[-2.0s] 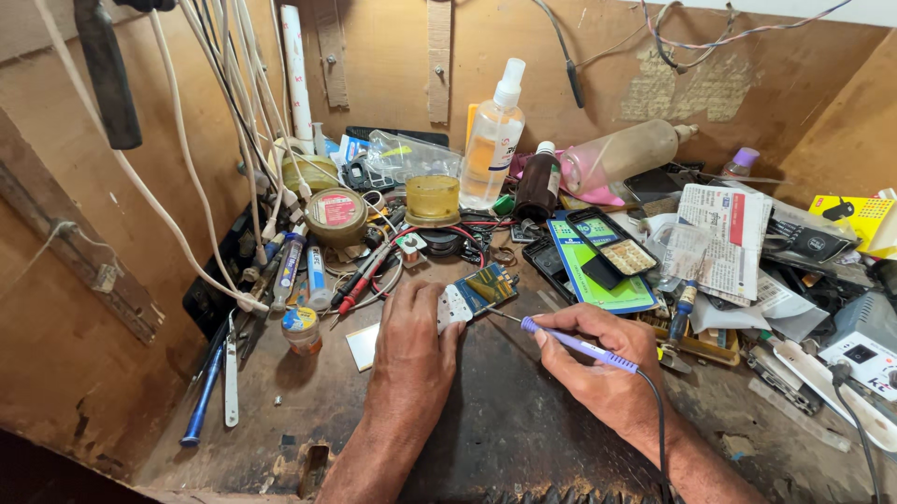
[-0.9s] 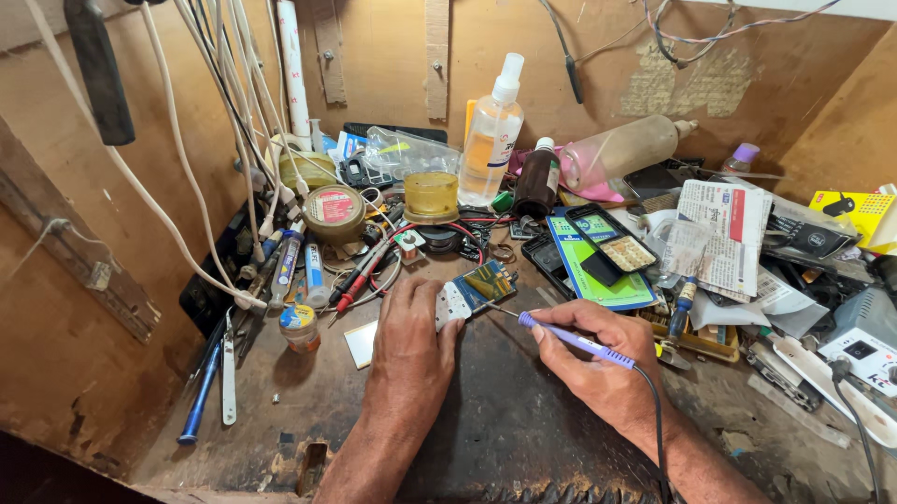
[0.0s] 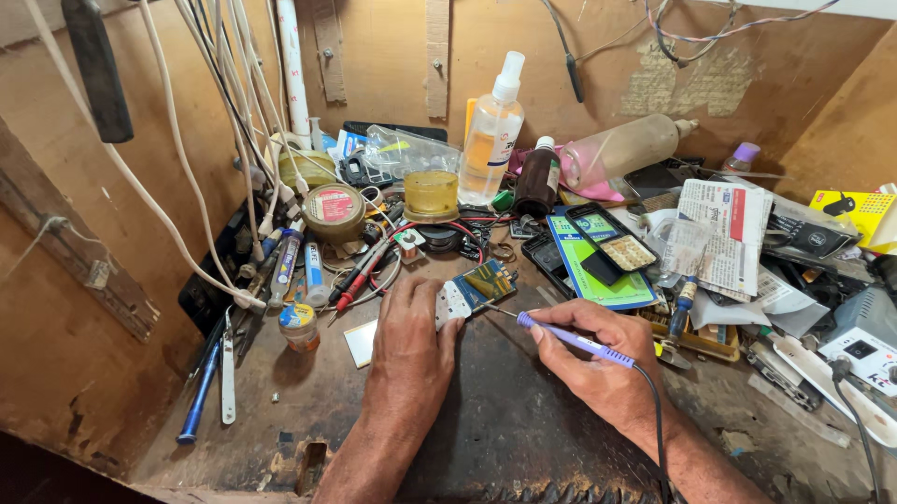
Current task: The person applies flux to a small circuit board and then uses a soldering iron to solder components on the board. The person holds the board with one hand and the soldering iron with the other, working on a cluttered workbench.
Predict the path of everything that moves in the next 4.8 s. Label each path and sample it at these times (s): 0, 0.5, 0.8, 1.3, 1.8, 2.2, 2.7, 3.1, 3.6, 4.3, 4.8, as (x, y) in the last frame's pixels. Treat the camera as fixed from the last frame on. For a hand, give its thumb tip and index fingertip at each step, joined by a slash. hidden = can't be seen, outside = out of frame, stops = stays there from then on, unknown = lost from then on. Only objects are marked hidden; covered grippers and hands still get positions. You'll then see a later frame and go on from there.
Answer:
purple soldering iron: (568, 337) (569, 338) (568, 338) (569, 337) (577, 336) (758, 443) (705, 397) (668, 364) (572, 329) (561, 337) (564, 337)
right hand: (538, 336)/(535, 318) (538, 336)/(535, 319) (538, 337)/(535, 319) (538, 335)/(535, 318) (545, 330)/(541, 313) (721, 423)/(722, 390) (698, 497)/(699, 459) (642, 363)/(628, 328) (535, 327)/(531, 308) (528, 336)/(523, 314) (528, 335)/(526, 315)

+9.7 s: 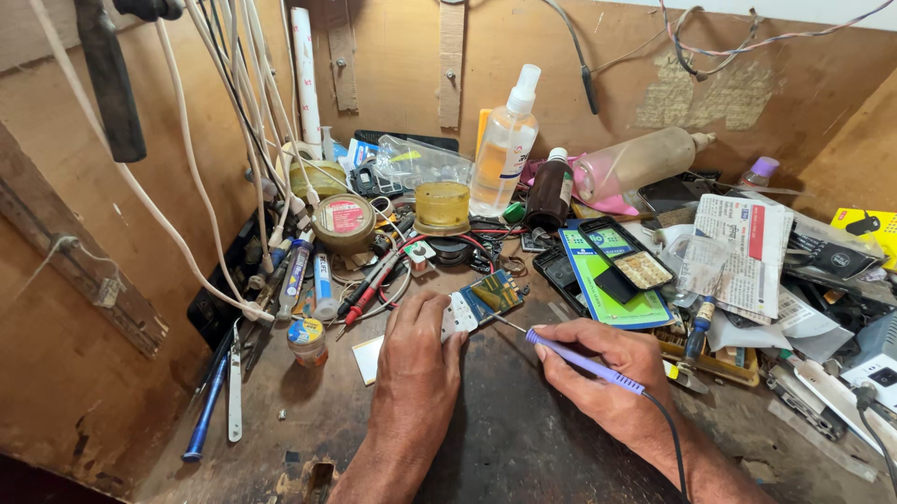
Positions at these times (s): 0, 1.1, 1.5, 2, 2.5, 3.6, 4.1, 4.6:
purple soldering iron: (576, 358) (574, 359) (576, 358) (575, 362) (577, 357) (592, 345) (587, 350) (587, 353)
right hand: (542, 359)/(540, 333) (541, 358)/(537, 331) (541, 358)/(539, 333) (542, 359)/(538, 334) (543, 356)/(541, 331) (553, 344)/(548, 329) (547, 348)/(545, 332) (547, 351)/(545, 333)

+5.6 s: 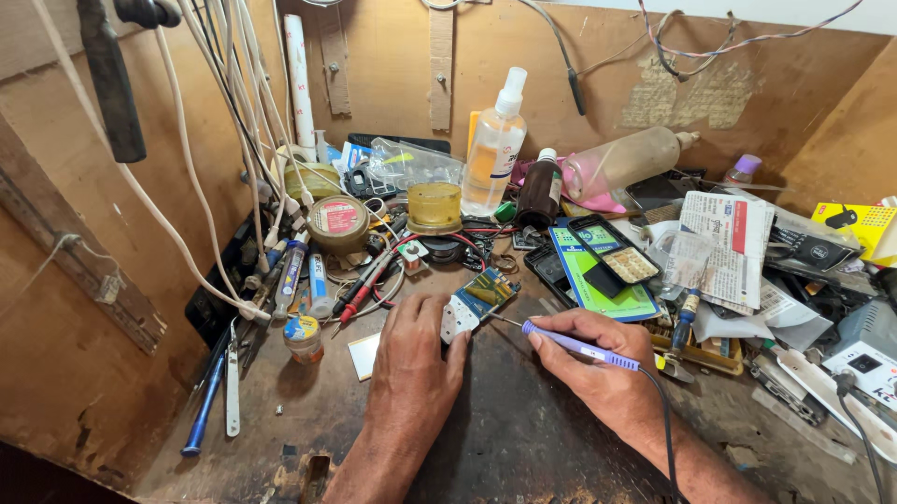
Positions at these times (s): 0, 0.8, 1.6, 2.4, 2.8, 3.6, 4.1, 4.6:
right hand: (536, 344)/(534, 325) (546, 335)/(545, 319) (677, 472)/(684, 443) (557, 334)/(546, 317) (538, 344)/(533, 327) stops

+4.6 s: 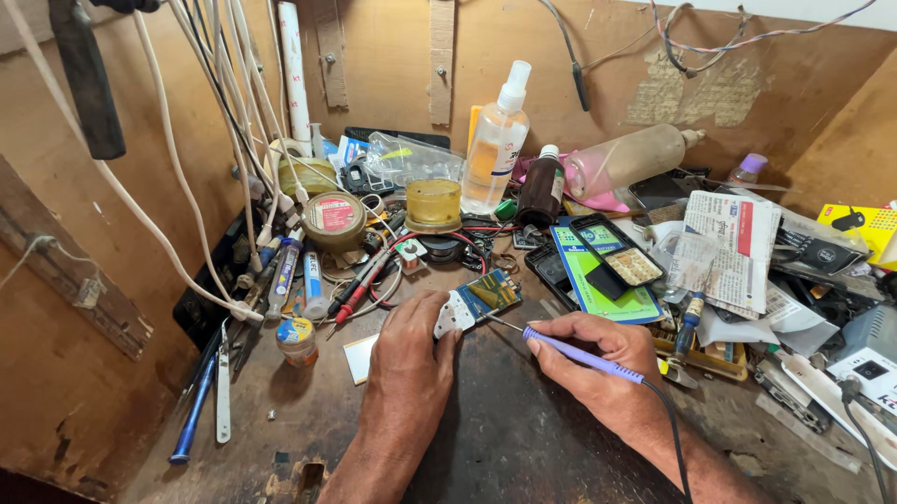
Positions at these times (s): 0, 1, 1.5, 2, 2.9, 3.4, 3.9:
purple soldering iron: (575, 353) (579, 351) (676, 387) (663, 371) (641, 344) (578, 316) (568, 313)
small white phone display panel: (359, 360) (359, 360) (359, 360) (359, 360) (359, 360) (359, 360) (394, 349)
left hand: (454, 333)/(442, 293) (455, 335)/(443, 294) (455, 334)/(443, 295) (456, 336)/(443, 296) (458, 339)/(442, 293) (458, 339)/(442, 291) (378, 323)/(378, 295)
right hand: (537, 350)/(534, 331) (542, 346)/(539, 325) (624, 364)/(625, 341) (677, 499)/(668, 470) (600, 308)/(571, 297) (538, 282)/(529, 257) (532, 287)/(526, 267)

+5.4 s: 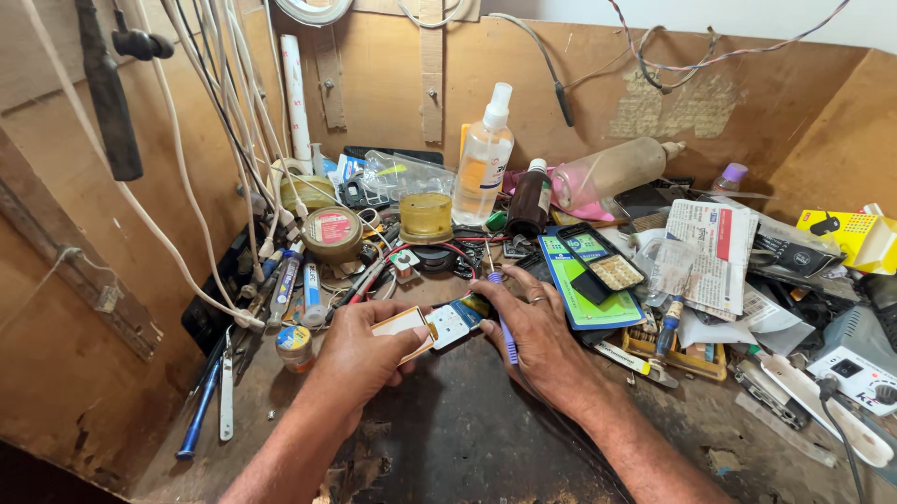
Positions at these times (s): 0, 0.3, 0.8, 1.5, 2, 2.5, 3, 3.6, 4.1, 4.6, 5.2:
purple soldering iron: (503, 321) (509, 318) (521, 310) (524, 313) stops
small blue and white circuit board: (460, 318) (462, 317) (474, 318) (480, 318) stops
small white phone display panel: (402, 333) (405, 330) (421, 312) (438, 314) (442, 311) (443, 310) (445, 310) stops
left hand: (428, 333)/(427, 316) (425, 337)/(416, 317) (434, 321)/(415, 292) (455, 322)/(432, 302) (459, 323)/(441, 305) (462, 318)/(443, 302) (463, 321)/(444, 304) (460, 318)/(442, 299) (459, 318)/(440, 297) stops
right hand: (483, 328)/(475, 282) (482, 333)/(481, 288) (481, 342)/(495, 283) (481, 344)/(496, 291) (483, 343)/(499, 294) (484, 342)/(500, 294) (485, 343)/(500, 294) (489, 341)/(501, 294) (492, 340)/(503, 299) stops

